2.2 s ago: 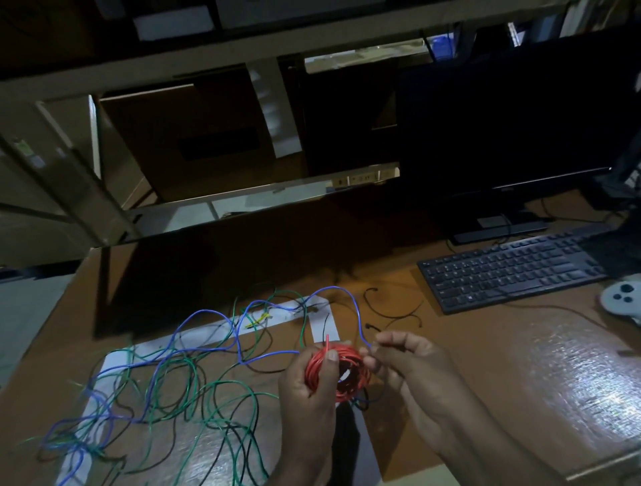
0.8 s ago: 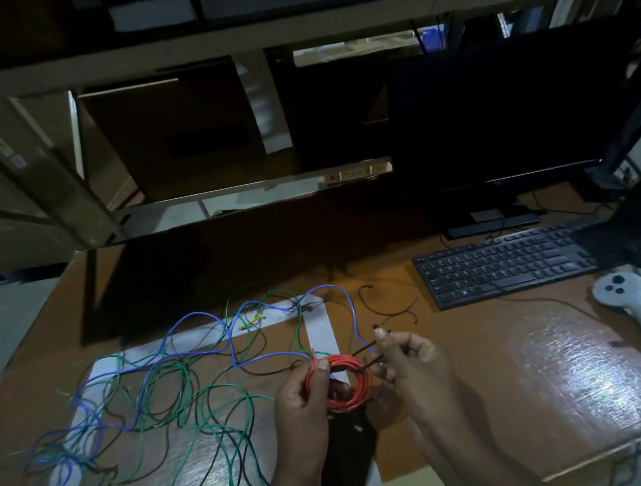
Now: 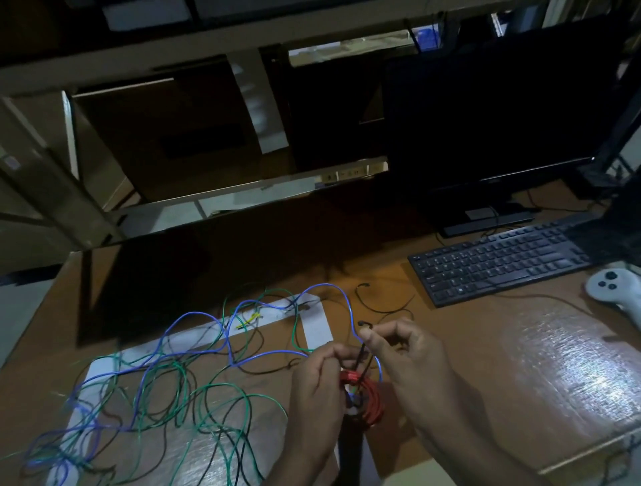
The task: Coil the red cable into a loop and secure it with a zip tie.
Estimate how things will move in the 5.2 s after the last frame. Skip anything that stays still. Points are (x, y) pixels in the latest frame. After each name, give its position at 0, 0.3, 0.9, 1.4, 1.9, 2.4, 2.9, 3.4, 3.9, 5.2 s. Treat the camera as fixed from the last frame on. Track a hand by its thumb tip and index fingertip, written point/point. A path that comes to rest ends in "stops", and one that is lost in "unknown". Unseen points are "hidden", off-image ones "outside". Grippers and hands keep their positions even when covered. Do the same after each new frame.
red cable coil: (361, 397) (357, 396) (356, 392) (349, 383) (349, 387) (350, 387) (350, 387) (351, 387) (350, 388) (330, 371)
black zip tie: (362, 353) (359, 353) (361, 359) (356, 352) (359, 356) (359, 353) (359, 352) (359, 352) (359, 354) (368, 337)
left hand: (338, 356)/(364, 354) (361, 340)/(365, 350) (347, 345)/(348, 339) (349, 339)/(336, 341) (345, 340)/(341, 333) (349, 335)/(342, 336) (355, 338)/(345, 340) (358, 343)/(343, 337) (352, 339)/(343, 339) (316, 323)/(323, 324)
right hand: (361, 328)/(367, 340) (358, 326)/(358, 333) (377, 332)/(368, 312) (376, 329)/(361, 325) (362, 340)/(367, 331) (367, 344)/(363, 335) (361, 343)/(360, 335) (365, 342)/(363, 333) (363, 345)/(360, 336) (405, 308)/(406, 312)

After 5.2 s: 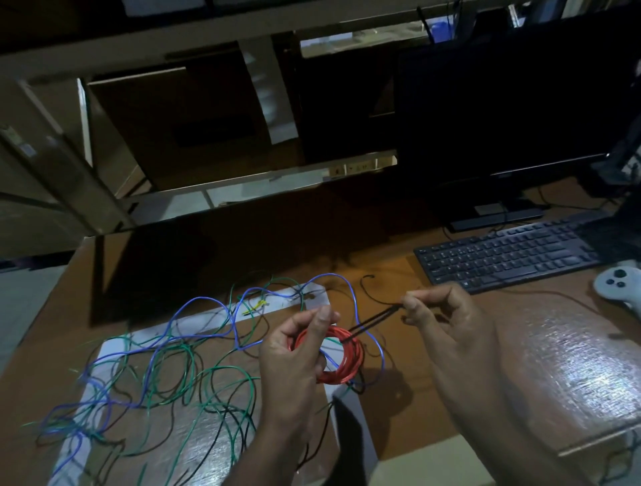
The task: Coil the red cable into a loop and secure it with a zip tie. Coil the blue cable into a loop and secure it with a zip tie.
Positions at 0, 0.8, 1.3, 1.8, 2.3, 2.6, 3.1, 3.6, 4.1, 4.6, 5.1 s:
red cable coil: (334, 355) (324, 354) (326, 359) (332, 342) (383, 322) (409, 331) stops
black zip tie: (373, 321) (376, 326) (378, 330) (343, 309) (397, 289) (422, 302) (423, 314) (423, 314) hidden hidden hidden
blue cable: (234, 326) (234, 326) (234, 326) (234, 326) (234, 326) (234, 326) (234, 326) (234, 326) (234, 326) (155, 384) (149, 374)
left hand: (322, 307)/(328, 309) (315, 307)/(319, 311) (314, 310)/(315, 315) (308, 311)/(309, 313) (353, 317)/(346, 302) (308, 324)/(314, 318) (225, 353)/(234, 345) (60, 410)/(66, 408) (79, 442)/(28, 423) (49, 437)/(55, 430) (57, 459)/(55, 441)
right hand: (410, 295)/(410, 298) (447, 271)/(447, 277) (434, 272)/(431, 277) (360, 362)/(362, 323) (399, 313)/(394, 311) (421, 319)/(424, 319) (366, 367)/(362, 360) (229, 372)/(227, 375) (148, 425)/(148, 421) (88, 427)/(84, 401) (63, 411)/(54, 407)

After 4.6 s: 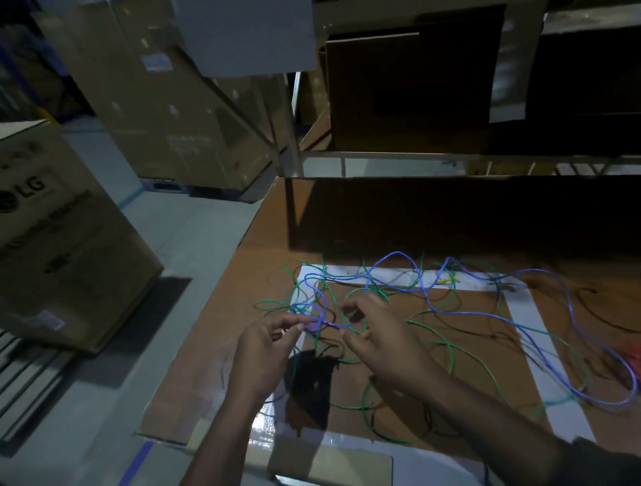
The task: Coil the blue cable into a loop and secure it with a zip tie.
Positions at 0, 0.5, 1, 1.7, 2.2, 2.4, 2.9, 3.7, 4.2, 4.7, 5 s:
blue cable: (335, 316) (330, 306) (324, 316) (362, 323) (390, 310) (384, 324) (377, 315) (367, 309) (365, 307) (377, 318) (386, 306)
left hand: (300, 323)/(311, 320) (301, 342)/(297, 328) (291, 267)/(325, 297) (377, 287)/(381, 265) (384, 280)/(372, 297) (366, 261)/(361, 277) (325, 242)/(320, 279) (332, 235)/(363, 264) (362, 235)/(394, 232) (362, 240)/(398, 243) (360, 259)/(385, 276)
right hand: (344, 327)/(337, 305) (314, 307)/(307, 301) (344, 336)/(314, 299) (400, 339)/(399, 345) (475, 318)/(496, 337) (470, 338)/(500, 355) (454, 343)/(488, 352) (423, 307)/(451, 328) (421, 330)/(455, 334) (431, 300)/(450, 320) (481, 260)/(455, 288)

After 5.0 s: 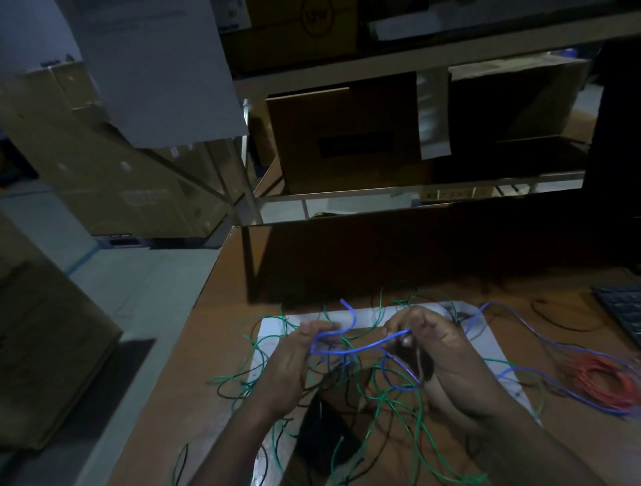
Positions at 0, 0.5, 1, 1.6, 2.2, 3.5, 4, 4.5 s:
blue cable: (351, 351) (362, 337) (368, 318) (391, 296) (397, 303) (376, 291) (301, 285) (324, 307)
left hand: (308, 316)/(339, 326) (308, 333)/(292, 305) (353, 332)/(348, 349) (351, 340)/(361, 340) (341, 318)/(337, 335) (348, 295)/(378, 316) (249, 260)/(266, 254) (317, 287)/(341, 299)
right hand: (411, 313)/(398, 339) (398, 314)/(389, 338) (412, 288)/(407, 320) (458, 267)/(451, 293) (457, 271)/(451, 294) (401, 275)/(417, 292) unknown

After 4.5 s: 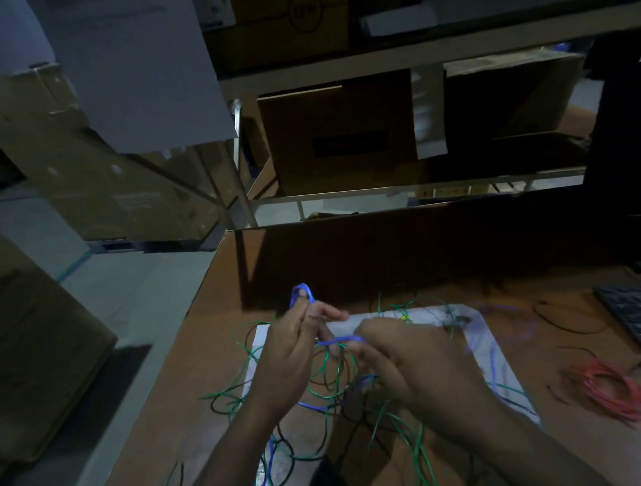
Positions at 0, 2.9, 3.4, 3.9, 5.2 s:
blue cable: (319, 321) (337, 317) (293, 292) (250, 267) (264, 278)
left hand: (311, 298)/(337, 310) (317, 309)/(350, 317) (256, 277)/(277, 281) (202, 253)/(218, 247) (286, 286)/(288, 239)
right hand: (352, 341)/(354, 348) (385, 333)/(369, 321) (405, 287)/(393, 288) (424, 337)/(403, 313) (373, 350)/(373, 352)

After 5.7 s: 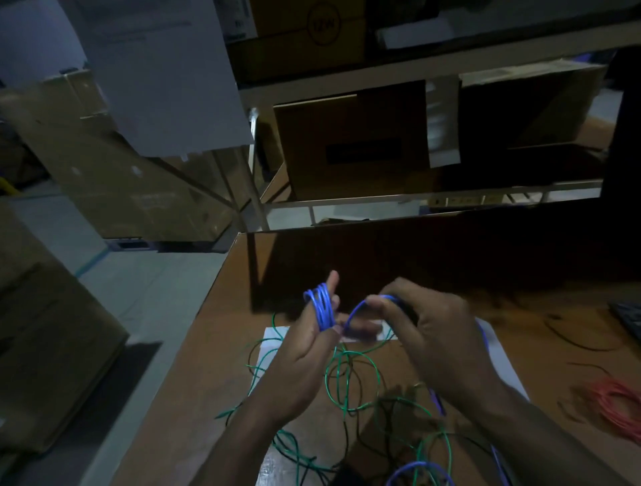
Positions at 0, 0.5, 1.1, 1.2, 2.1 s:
blue cable: (322, 306) (308, 309) (261, 305) (259, 306) (281, 297)
left hand: (341, 317)/(334, 271) (293, 289)/(306, 301) (254, 280)/(254, 263) (252, 284)/(249, 270) (302, 303)/(284, 265)
right hand: (372, 295)/(373, 302) (372, 312)/(396, 335) (389, 341)/(390, 333) (392, 339)/(390, 313) (367, 357)/(354, 346)

